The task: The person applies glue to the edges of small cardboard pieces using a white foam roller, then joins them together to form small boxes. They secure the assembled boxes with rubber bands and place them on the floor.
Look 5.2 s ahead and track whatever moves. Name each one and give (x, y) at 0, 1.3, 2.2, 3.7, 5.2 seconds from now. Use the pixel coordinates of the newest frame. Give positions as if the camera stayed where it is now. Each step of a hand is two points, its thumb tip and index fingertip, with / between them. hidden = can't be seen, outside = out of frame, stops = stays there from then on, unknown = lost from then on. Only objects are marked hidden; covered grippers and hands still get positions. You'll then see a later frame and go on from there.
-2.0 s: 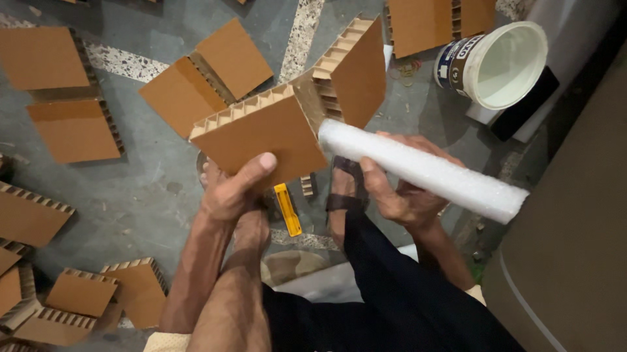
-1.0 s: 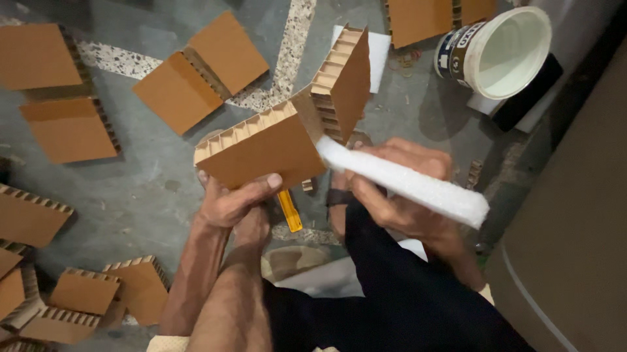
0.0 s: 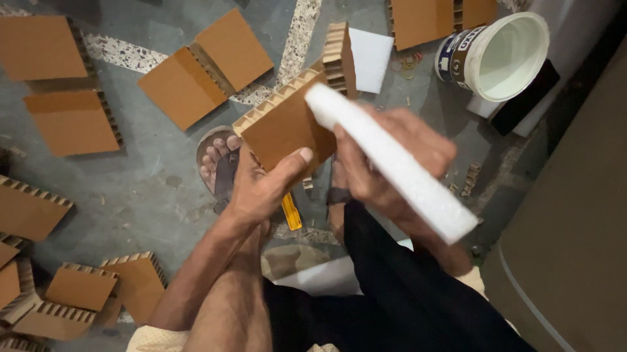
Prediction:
white foam strip: (390, 161) (406, 177) (506, 122) (469, 115) (475, 109)
hinged honeycomb cardboard piece: (296, 112) (284, 103) (287, 103) (295, 111) (303, 109)
left hand: (305, 152)/(295, 121) (284, 144)/(284, 124) (271, 145)/(259, 114) (278, 158)/(269, 127) (313, 127)/(283, 89)
right hand: (342, 128)/(348, 116) (363, 169)/(371, 159) (521, 129)/(538, 102) (466, 128)/(474, 131) (312, 135)/(322, 102)

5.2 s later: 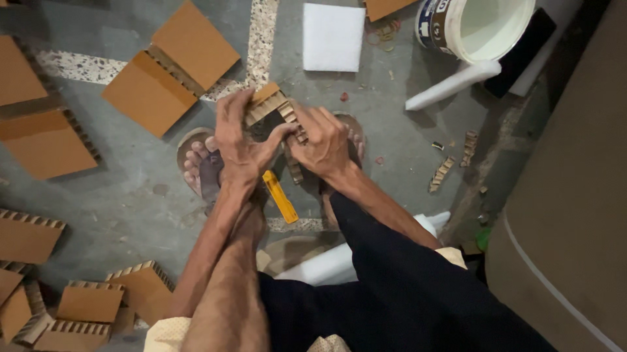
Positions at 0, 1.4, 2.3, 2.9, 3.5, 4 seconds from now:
hinged honeycomb cardboard piece: (272, 108) (270, 106) (261, 92) (261, 92) (261, 92) (277, 90)
red rubber band: (344, 97) (297, 126) (302, 130) (279, 141) (269, 129) (269, 130)
left hand: (289, 124)/(251, 89) (289, 122)/(250, 84) (267, 130)/(261, 131) (276, 147)/(271, 141) (215, 105)/(222, 105) (229, 107)/(220, 58)
right hand: (291, 132)/(296, 97) (304, 122)/(297, 117) (325, 120)/(320, 115) (290, 147)/(286, 128) (329, 141)/(308, 121) (300, 134)/(302, 79)

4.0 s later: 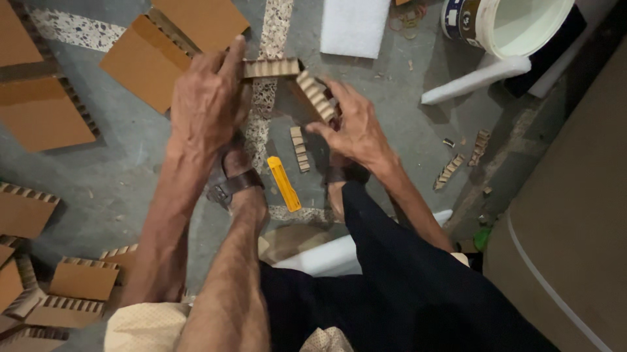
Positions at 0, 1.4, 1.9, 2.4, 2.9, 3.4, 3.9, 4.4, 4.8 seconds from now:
hinged honeycomb cardboard piece: (292, 78) (304, 96) (305, 88) (303, 89) (310, 82) (316, 103) (302, 134) hidden hidden
hinged honeycomb cardboard piece: (171, 44) (171, 44) (171, 44) (171, 44) (171, 44) (171, 44) (184, 49) (245, 76) (250, 66)
red rubber band: (279, 119) (298, 107) (298, 111) (296, 113) (295, 111) (317, 105) hidden hidden hidden
left hand: (240, 93)/(235, 41) (278, 104)/(258, 84) (281, 102)/(254, 90) (278, 101)/(259, 90) (272, 102)/(251, 68) (177, 96)/(113, 50) (181, 94)/(157, 70) (195, 124)/(195, 87) (229, 77)/(225, 39)
right hand: (311, 126)/(318, 68) (326, 113)/(328, 103) (320, 112)/(330, 111) (318, 111)/(322, 109) (319, 104)/(319, 108) (350, 96)/(356, 101) (320, 87)/(339, 91) (302, 47)/outside (275, 102)/(277, 62)

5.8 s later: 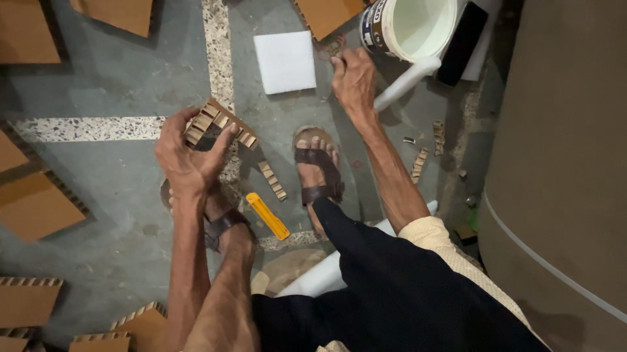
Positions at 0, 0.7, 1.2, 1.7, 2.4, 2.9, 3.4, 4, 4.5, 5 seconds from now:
hinged honeycomb cardboard piece: (219, 122) (218, 119) (218, 119) (218, 119) (225, 127) (234, 122) (240, 115) (244, 119) (261, 140) hidden
yellow rubber band: hidden (275, 143) (215, 170) (217, 164) (230, 166) (246, 161) (240, 142) (233, 132) (252, 143) hidden
left hand: (232, 129)/(196, 112) (281, 149)/(264, 122) (169, 174)/(144, 110) (169, 169)/(155, 102) (193, 161)/(190, 125) (207, 148)/(193, 124) (218, 144)/(202, 140) (215, 149)/(203, 138) (70, 187)/outside (43, 221)/(5, 239)
right hand: (335, 59)/(340, 58) (288, 140)/(290, 140) (253, 150)/(238, 92) (254, 151)/(226, 87) (261, 163)/(235, 107) (274, 163)/(266, 129) (247, 141)/(260, 126) (253, 132)/(271, 132) (271, 145)/(276, 135) (215, 131)/(177, 81)

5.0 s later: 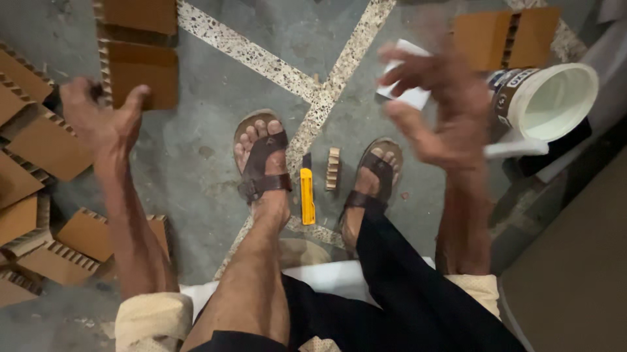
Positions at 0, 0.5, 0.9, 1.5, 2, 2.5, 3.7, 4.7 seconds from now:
hinged honeycomb cardboard piece: (137, 44) (316, 94) (338, 94) (334, 90) (337, 90) (334, 91) stops
yellow-green rubber band: hidden hidden hidden hidden hidden hidden (427, 113) (354, 134)
left hand: (139, 95)/(102, 92) (274, 121)/(290, 90) (309, 101)/(319, 66) (343, 112)/(301, 47) (347, 111)/(304, 45) (346, 114)/(301, 46) (345, 114)/(303, 48) (365, 142)/(362, 93)
right hand: (384, 104)/(405, 48) (357, 113)/(354, 88) (346, 120)/(355, 94) (441, 90)/(446, 86) (464, 84)/(466, 82) (444, 102)/(450, 99) (420, 105)/(430, 97) (362, 139)/(356, 131)

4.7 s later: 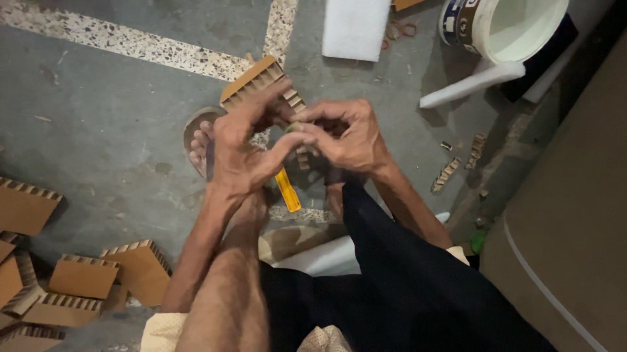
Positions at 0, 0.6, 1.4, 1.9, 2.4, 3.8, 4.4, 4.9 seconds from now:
hinged honeycomb cardboard piece: (261, 83) (261, 83) (284, 87) (290, 94) (297, 117) hidden hidden hidden
yellow-green rubber band: (293, 126) (264, 130) (290, 113) (290, 113) (297, 121) hidden hidden hidden
left hand: (305, 133)/(282, 80) (215, 127)/(212, 51) (276, 112)/(244, 80) (273, 113)/(247, 82) unknown
right hand: (306, 127)/(297, 120) (312, 122)/(307, 46) (298, 103)/(307, 95) (299, 105)/(311, 107) (321, 115)/(323, 100) (295, 100)/(296, 75) (283, 113)/(288, 71) (412, 27)/(418, 10)

